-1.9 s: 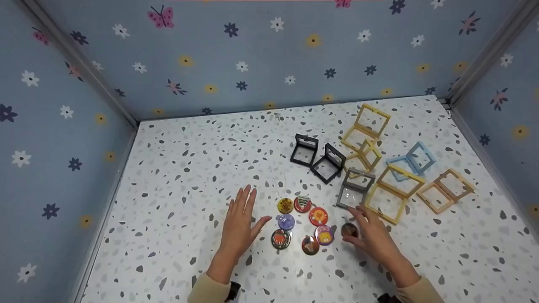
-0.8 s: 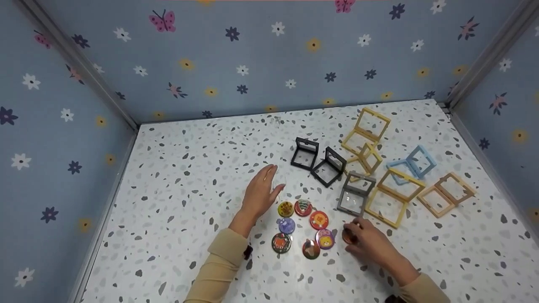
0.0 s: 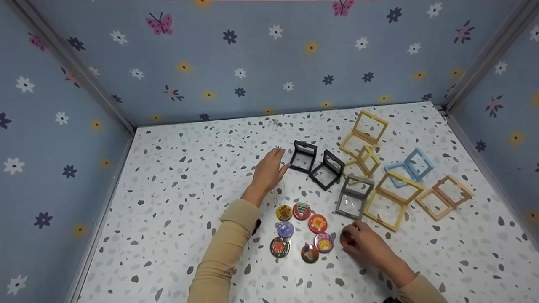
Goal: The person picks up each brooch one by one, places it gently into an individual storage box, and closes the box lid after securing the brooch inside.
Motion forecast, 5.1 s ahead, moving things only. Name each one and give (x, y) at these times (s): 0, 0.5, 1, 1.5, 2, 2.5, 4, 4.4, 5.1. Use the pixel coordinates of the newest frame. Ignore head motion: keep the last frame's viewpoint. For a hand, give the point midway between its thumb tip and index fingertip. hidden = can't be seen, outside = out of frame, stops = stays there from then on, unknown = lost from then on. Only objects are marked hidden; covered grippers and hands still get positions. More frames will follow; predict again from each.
black hinged display box: (303, 157) (303, 157) (303, 157) (303, 157) (303, 157) (307, 157) (299, 162) (295, 166) (291, 171)
round brown brooch: (347, 238) (346, 238) (346, 238) (346, 238) (346, 238) (346, 239) (340, 228) (336, 221) (329, 213)
left hand: (281, 153) (290, 145) (296, 143) (299, 142) (297, 141) (294, 143) (284, 150) (280, 153) (278, 160)
right hand: (336, 238) (336, 237) (336, 237) (336, 237) (337, 237) (336, 236) (330, 223) (325, 217) (319, 210)

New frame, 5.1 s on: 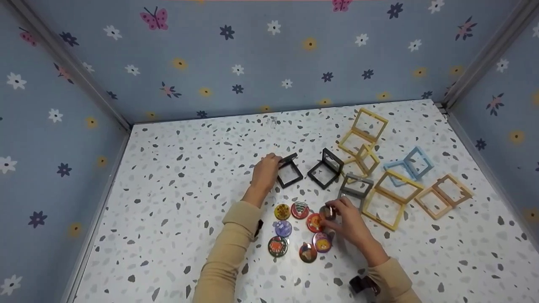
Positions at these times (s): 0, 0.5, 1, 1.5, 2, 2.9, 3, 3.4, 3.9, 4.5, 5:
black hinged display box: (289, 171) (288, 176) (289, 181) stops
round brown brooch: (328, 212) (321, 208) (313, 200) (305, 190) (298, 186) (290, 182) stops
left hand: (276, 158) (276, 164) (276, 170) stops
right hand: (317, 210) (312, 204) (303, 196) (295, 186) (288, 182) (280, 180) (279, 180) (278, 181) (278, 180) (283, 181) (289, 183)

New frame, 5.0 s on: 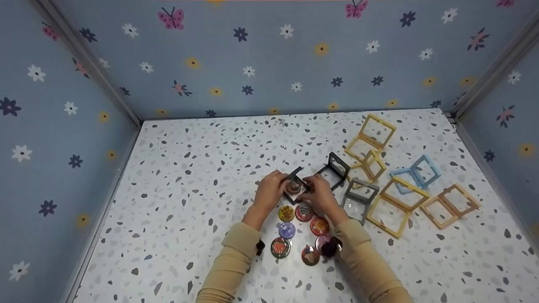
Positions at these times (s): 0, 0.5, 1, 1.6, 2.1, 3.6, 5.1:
black hinged display box: (295, 186) (295, 186) (296, 187) (296, 185) (294, 185) (293, 185) (257, 181)
round brown brooch: (293, 187) (293, 187) (294, 188) (295, 186) (294, 185) (293, 184) (258, 181)
left hand: (283, 175) (284, 175) (287, 179) (292, 189) (292, 194) (289, 188) (248, 182)
right hand: (294, 185) (297, 187) (297, 187) (298, 188) (297, 188) (297, 188) (335, 157)

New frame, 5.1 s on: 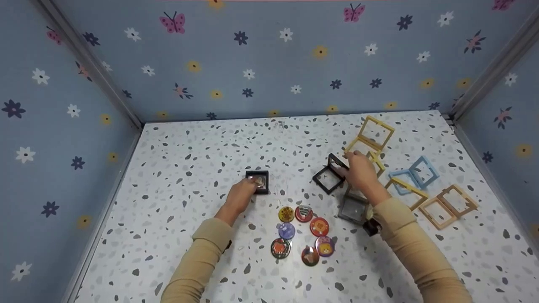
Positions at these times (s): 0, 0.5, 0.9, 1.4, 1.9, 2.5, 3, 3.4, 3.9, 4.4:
black hinged display box: (257, 182) (242, 181) (233, 182) (219, 182) (208, 182) (200, 184) stops
black hinged display box: (331, 174) (331, 174) (330, 175) (326, 175) (321, 177) (313, 181) stops
round brown brooch: (258, 182) (243, 180) (234, 181) (220, 182) (209, 182) (201, 183) stops
left hand: (248, 183) (230, 185) (222, 184) (207, 184) (195, 187) (187, 188) (184, 188) (190, 187) (205, 184) (231, 189)
right hand: (335, 158) (338, 162) (337, 164) (334, 164) (328, 165) (321, 169) stops

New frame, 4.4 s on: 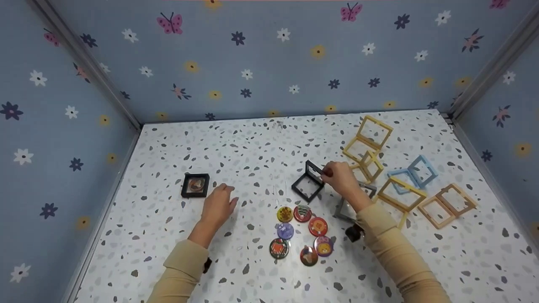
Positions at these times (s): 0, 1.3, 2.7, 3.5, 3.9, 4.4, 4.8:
round yellow brooch: (285, 215) (287, 213) (295, 201) (306, 188) stops
left hand: (230, 189) (282, 208) (287, 199) (300, 186) (302, 182) stops

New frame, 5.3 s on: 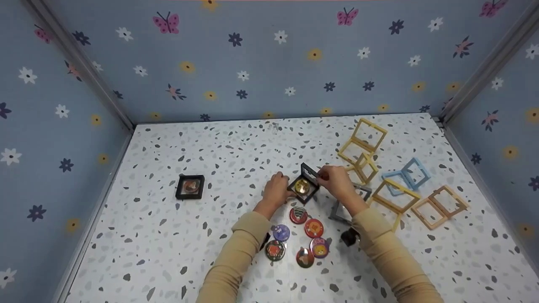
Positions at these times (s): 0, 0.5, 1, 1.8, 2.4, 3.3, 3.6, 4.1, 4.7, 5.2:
black hinged display box: (304, 184) (303, 184) (302, 186) (301, 186) (302, 186) (302, 187) (303, 187) (306, 187) (302, 188) (293, 190)
right hand: (311, 174) (309, 176) (304, 181) (297, 191) (297, 195) (297, 193) (302, 192) (323, 185) (353, 182) (358, 184)

